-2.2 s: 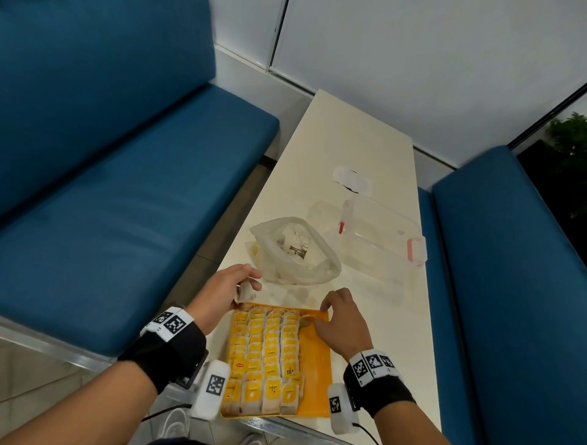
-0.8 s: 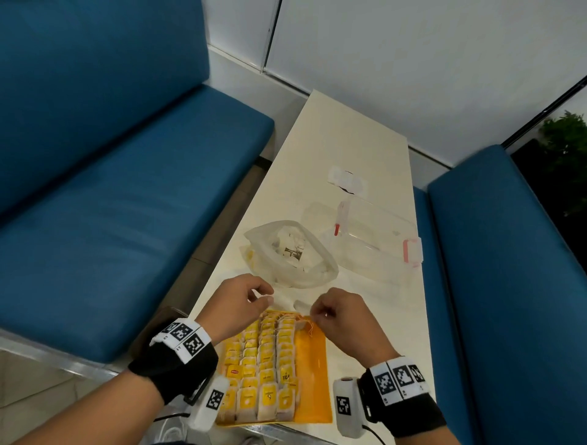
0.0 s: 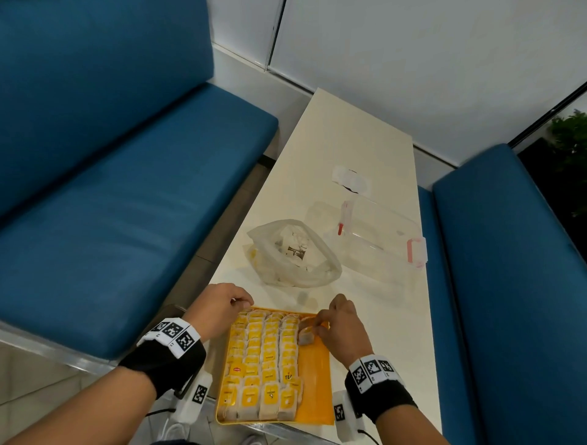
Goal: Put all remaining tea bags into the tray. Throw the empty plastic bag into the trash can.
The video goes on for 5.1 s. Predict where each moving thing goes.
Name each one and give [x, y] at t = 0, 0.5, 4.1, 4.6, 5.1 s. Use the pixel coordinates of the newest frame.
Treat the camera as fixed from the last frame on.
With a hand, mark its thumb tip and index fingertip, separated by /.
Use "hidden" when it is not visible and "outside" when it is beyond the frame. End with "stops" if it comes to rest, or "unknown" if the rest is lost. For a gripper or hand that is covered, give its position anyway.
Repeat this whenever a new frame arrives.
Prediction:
translucent plastic bag: [293, 253] [293, 253] [227, 259] [233, 258] [242, 260]
right hand: [316, 326]/[311, 326] [314, 319]/[318, 322] [282, 259]/[281, 257] [280, 259]/[277, 260] [294, 264]/[299, 266]

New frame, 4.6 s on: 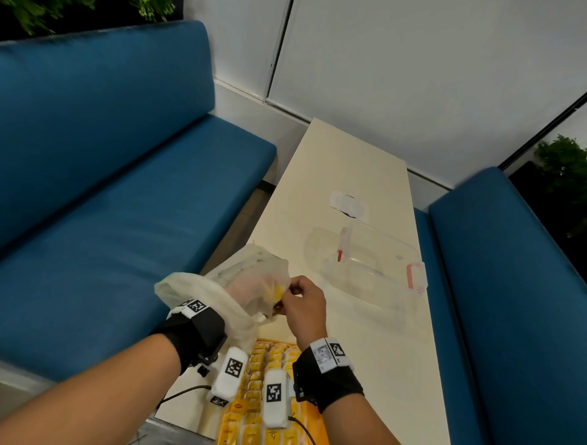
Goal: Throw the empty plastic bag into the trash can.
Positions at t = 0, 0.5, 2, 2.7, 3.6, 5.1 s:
translucent plastic bag: [234, 289] [243, 290] [263, 265] [275, 286] stops
bunch of tea bags: hidden hidden [270, 299] [258, 333] [255, 344] [254, 353]
tea bag with yellow tag: hidden hidden hidden hidden [287, 325] [309, 371]
right hand: [280, 288]/[278, 291] [294, 293]/[300, 296] [316, 271]/[314, 274] [315, 309]/[320, 303] [305, 330]/[300, 326] [321, 360]/[314, 360]

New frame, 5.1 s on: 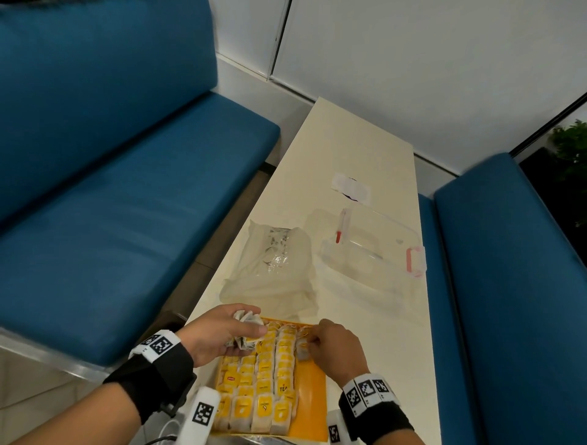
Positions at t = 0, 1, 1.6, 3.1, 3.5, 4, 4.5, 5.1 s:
tea bag with yellow tag: hidden hidden [267, 319] [296, 302] [300, 312] [314, 347] [302, 349] [301, 352]
left hand: [266, 335]/[264, 313] [269, 310]/[273, 312] [261, 294]/[275, 311] [273, 345]/[278, 319] [271, 344]/[275, 319] stops
right hand: [315, 338]/[308, 338] [284, 322]/[287, 321] [275, 316]/[278, 310] [307, 298]/[299, 292] [308, 312]/[299, 294] [329, 338]/[313, 334] [316, 353]/[303, 352] [309, 337]/[303, 333]

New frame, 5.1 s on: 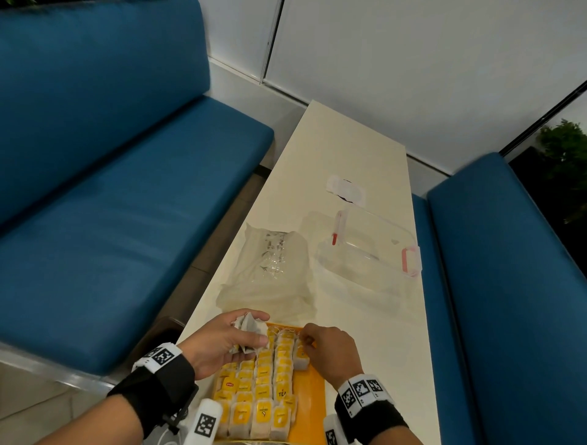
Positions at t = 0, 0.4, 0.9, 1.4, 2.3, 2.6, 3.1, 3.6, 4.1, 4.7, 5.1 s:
tea bag with yellow tag: hidden hidden hidden [277, 325] [284, 321] [299, 328] [307, 392] [300, 370] stops
left hand: [268, 346]/[270, 321] [267, 334]/[270, 320] [266, 313]/[278, 317] [268, 317]/[282, 318] [272, 321]/[276, 323] [267, 322]/[271, 316] [267, 325]/[271, 317] [267, 326]/[269, 318] [268, 324]/[270, 318] [263, 310]/[275, 321] [266, 305]/[271, 321]
right hand: [308, 340]/[302, 336] [308, 339]/[301, 335] [285, 344]/[271, 318] [279, 331]/[275, 322] [295, 314]/[291, 312] [308, 325]/[303, 323] [313, 379]/[307, 380] [306, 354]/[302, 354] [309, 348]/[309, 353] [287, 337]/[282, 322] [270, 335]/[268, 334]

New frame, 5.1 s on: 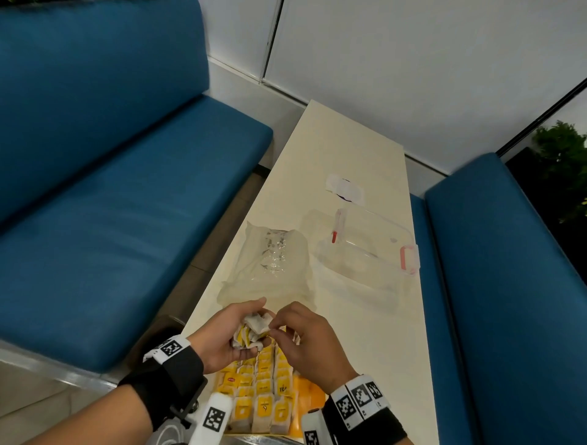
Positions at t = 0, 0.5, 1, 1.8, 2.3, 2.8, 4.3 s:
bunch of tea bags: [249, 333] [250, 332] [249, 334] [250, 336] [250, 335] [250, 338] [250, 345]
tea bag with yellow tag: [261, 323] [274, 317] [305, 359] [301, 370] stops
left hand: [268, 301]/[272, 317] [268, 306]/[276, 317] [264, 317]/[271, 321] [262, 318]/[270, 320] [263, 318]/[271, 320] [264, 318]/[271, 321] [271, 320]/[283, 326]
right hand: [271, 330]/[270, 329] [288, 318]/[285, 308] [317, 344]/[308, 342] [307, 353]/[305, 356] [315, 346]/[313, 345] [298, 424]/[307, 424] [298, 325]/[293, 324]

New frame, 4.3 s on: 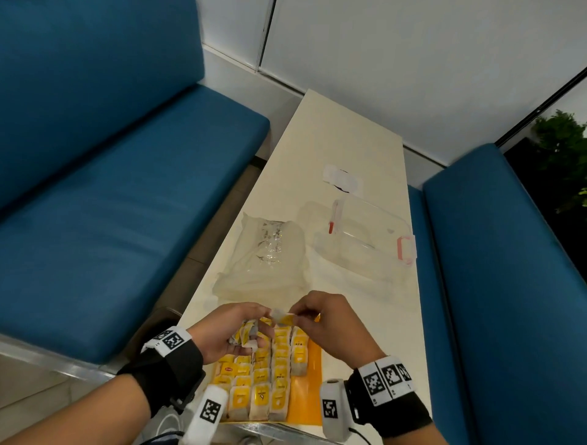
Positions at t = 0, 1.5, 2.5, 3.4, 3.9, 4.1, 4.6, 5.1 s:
bunch of tea bags: [246, 335] [255, 319] [253, 331] [260, 328] [251, 318] stops
tea bag with yellow tag: [283, 318] [300, 376] [299, 373] [299, 373] [299, 373] [299, 373] hidden hidden
tea bag with yellow tag: hidden hidden [260, 328] [279, 321] [291, 325] [300, 341] [298, 391] [297, 381]
left hand: [267, 310]/[279, 316] [273, 324]/[270, 302] [267, 283]/[289, 313] [285, 321]/[287, 320] [275, 330]/[269, 326] stops
right hand: [294, 315]/[289, 313] [311, 357]/[305, 359] [267, 334]/[265, 329] [286, 322]/[282, 307] [302, 322]/[298, 322] [312, 333]/[301, 336] [307, 377]/[300, 379] [307, 361]/[299, 363]

